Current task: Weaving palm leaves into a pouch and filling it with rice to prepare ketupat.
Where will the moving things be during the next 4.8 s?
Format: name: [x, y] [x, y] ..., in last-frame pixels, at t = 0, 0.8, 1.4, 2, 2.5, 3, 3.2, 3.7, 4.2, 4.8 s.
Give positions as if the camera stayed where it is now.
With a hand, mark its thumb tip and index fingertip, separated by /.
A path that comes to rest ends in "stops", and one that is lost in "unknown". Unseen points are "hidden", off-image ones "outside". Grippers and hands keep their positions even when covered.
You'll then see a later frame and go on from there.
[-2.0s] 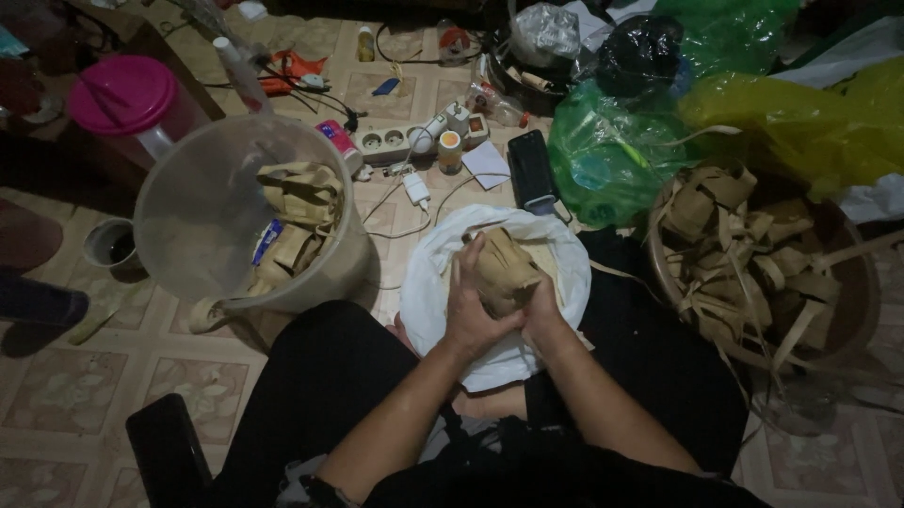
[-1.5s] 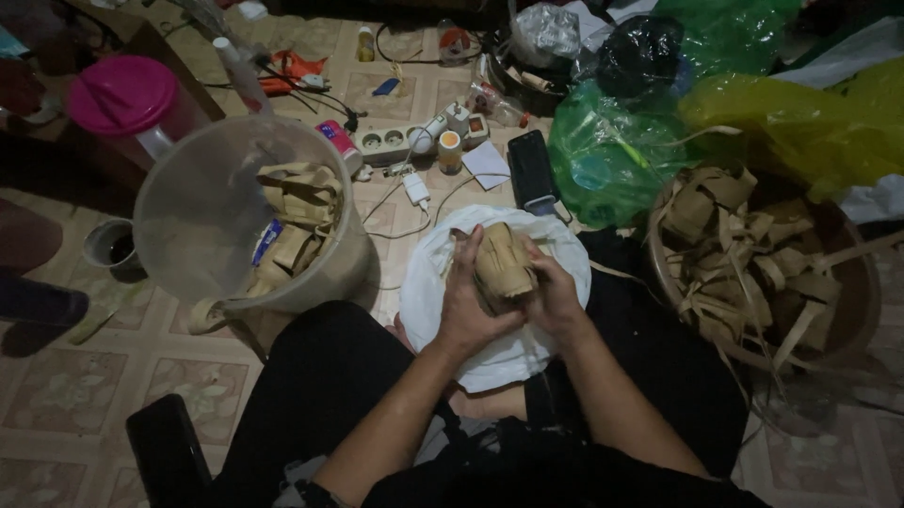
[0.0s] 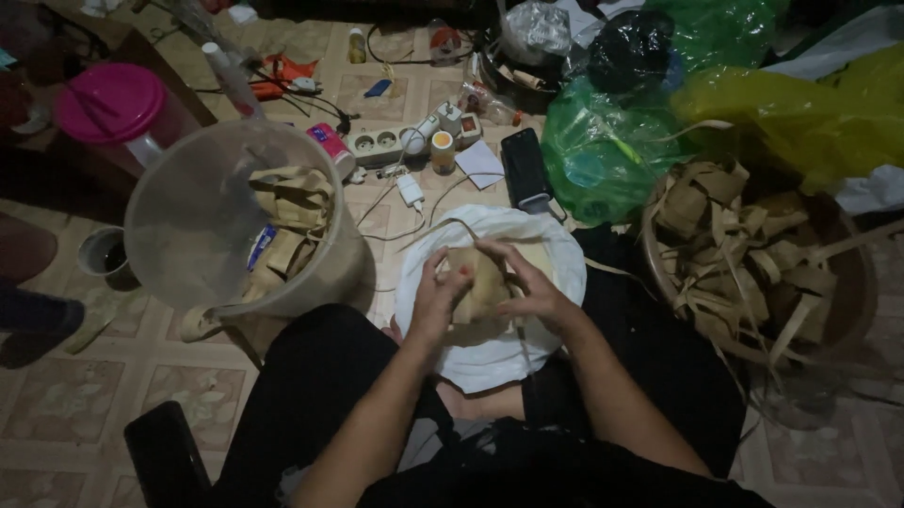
woven palm-leaf ketupat pouch: [477, 285] [482, 279] [480, 280] [491, 287] [479, 294] [236, 174] [202, 265] [211, 266] [228, 267] [228, 267]
woven palm-leaf ketupat pouch: [681, 206] [681, 206] [681, 206] [681, 206] [681, 206] [681, 206] [681, 206] [681, 206] [672, 188] [700, 192]
left hand: [471, 271]/[445, 248] [477, 305]/[466, 254] [491, 292]/[471, 253] [507, 289]/[487, 250] [462, 270]/[467, 254] [203, 170]/[219, 159] [170, 171]/[184, 170] [238, 253]/[251, 240] [367, 268]/[367, 255] [474, 323]/[488, 300]
right hand: [484, 319]/[477, 242] [500, 262]/[500, 239] [508, 263]/[506, 243] [506, 247]/[516, 256] [554, 237]/[552, 222] [537, 256]/[532, 240] [526, 262]/[520, 248] [496, 261]/[497, 252] [730, 198]/[724, 179] [706, 193]/[708, 203]

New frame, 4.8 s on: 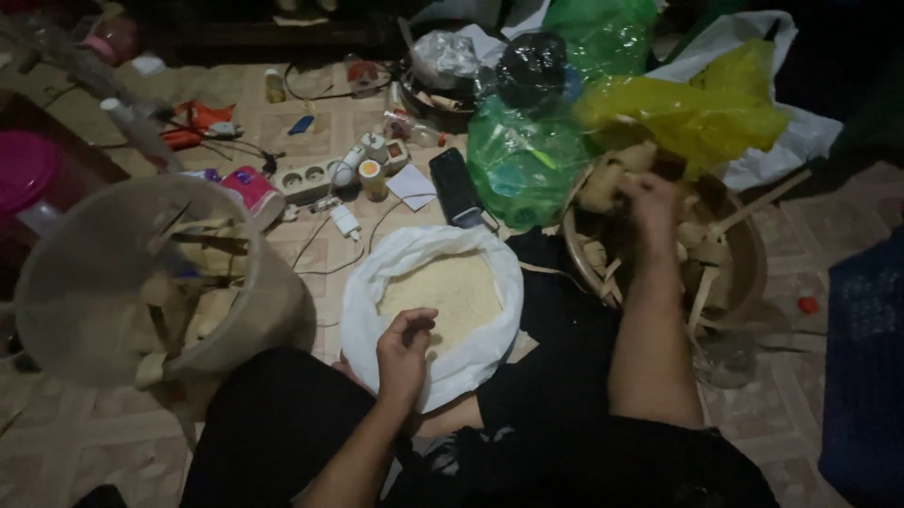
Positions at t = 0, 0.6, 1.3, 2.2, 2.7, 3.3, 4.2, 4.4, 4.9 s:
woven palm-leaf ketupat pouch: [612, 179] [425, 282] [405, 300] [418, 294] [420, 299] stops
left hand: [424, 334]/[433, 310] [430, 307]/[384, 268] [422, 310]/[369, 261] [431, 309]/[396, 264] [436, 314]/[416, 263] [437, 308]/[412, 267] [439, 312]/[413, 269] stops
right hand: [615, 180]/[619, 189] [452, 280]/[463, 285] [422, 330]/[416, 332] [409, 280]/[407, 271] [447, 265]/[444, 251] [462, 216]/[449, 234] [431, 252]/[451, 270] [459, 235]/[445, 240] [459, 225]/[446, 241]

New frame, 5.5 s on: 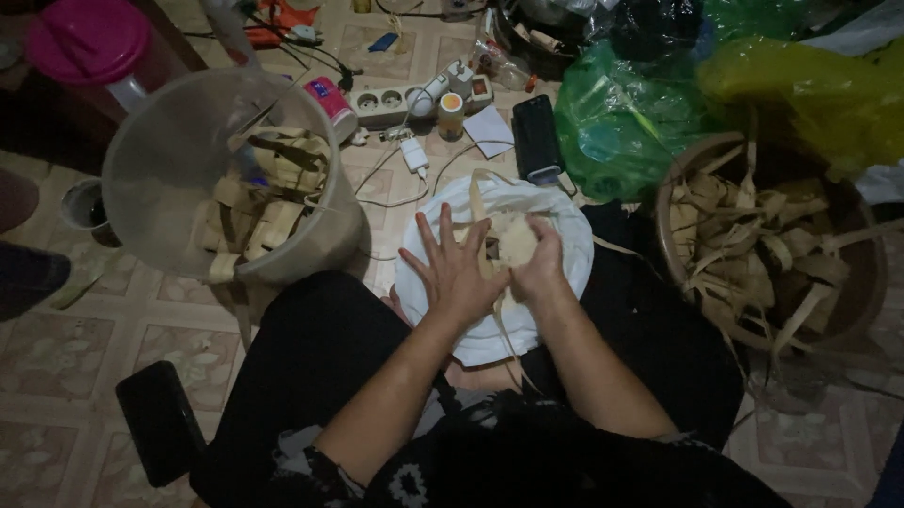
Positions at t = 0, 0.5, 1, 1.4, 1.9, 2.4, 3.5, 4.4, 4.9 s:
right hand: [520, 215]/[507, 215] [546, 186]/[529, 213] [490, 223]/[493, 228] [543, 198]/[527, 199] [541, 194]/[518, 202] [521, 217]/[506, 221] [494, 216]/[499, 227] [539, 191]/[513, 204] [522, 207]/[507, 212]

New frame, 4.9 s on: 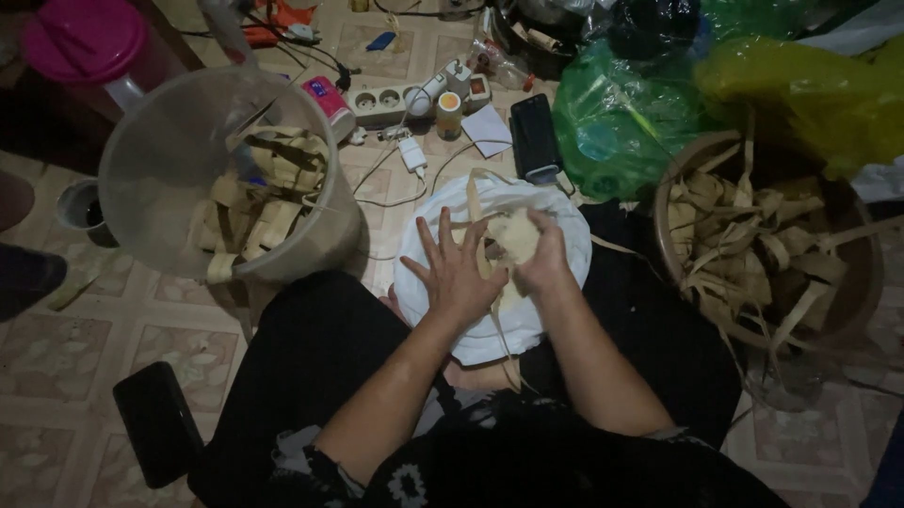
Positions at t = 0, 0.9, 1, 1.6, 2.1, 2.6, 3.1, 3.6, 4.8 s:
right hand: [520, 206]/[505, 210] [505, 222]/[504, 219] [487, 225]/[487, 222] [541, 180]/[525, 194] [517, 222]/[511, 229] [532, 199]/[513, 204] [536, 181]/[519, 189] [488, 222]/[488, 224] [501, 222]/[504, 219]

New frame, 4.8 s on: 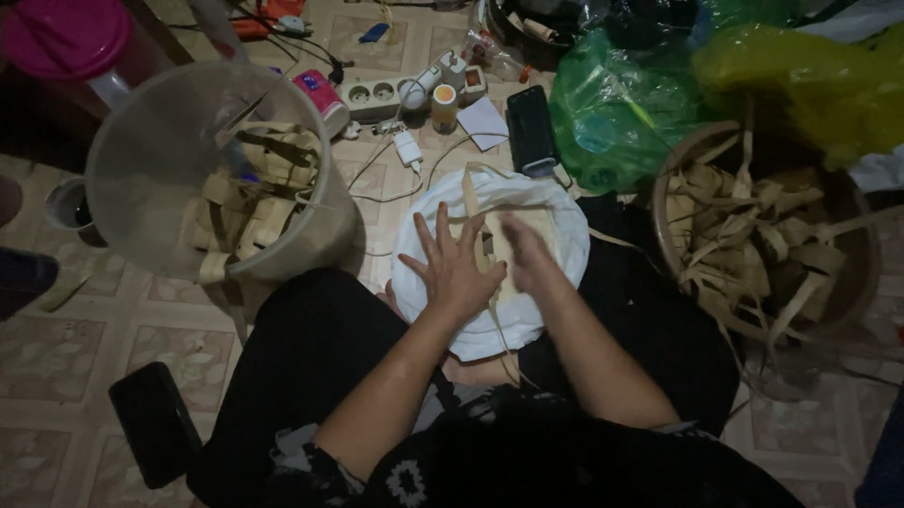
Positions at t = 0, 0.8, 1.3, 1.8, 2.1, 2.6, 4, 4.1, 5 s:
right hand: [499, 215]/[501, 212] [527, 184]/[510, 193] [492, 220]/[490, 217] [542, 180]/[521, 184] [540, 174]/[517, 185] [492, 230]/[497, 221] [480, 223]/[476, 221] [486, 210]/[488, 220] [528, 188]/[514, 185]

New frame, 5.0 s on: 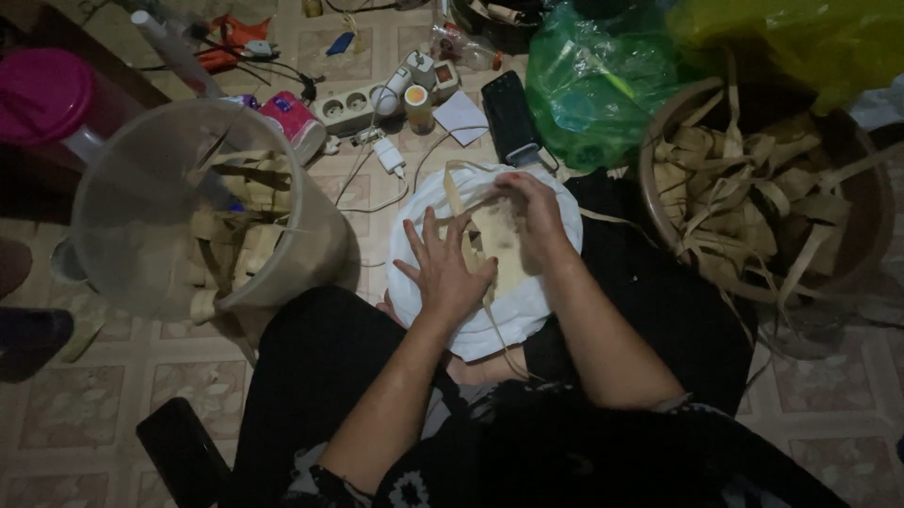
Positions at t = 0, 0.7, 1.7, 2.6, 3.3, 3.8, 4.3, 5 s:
right hand: [509, 178]/[494, 177] [513, 182]/[499, 189] [459, 214]/[459, 214] [511, 173]/[495, 191] [480, 194]/[494, 211] [519, 166]/[506, 191] [497, 201]/[494, 210] [516, 172]/[499, 186]

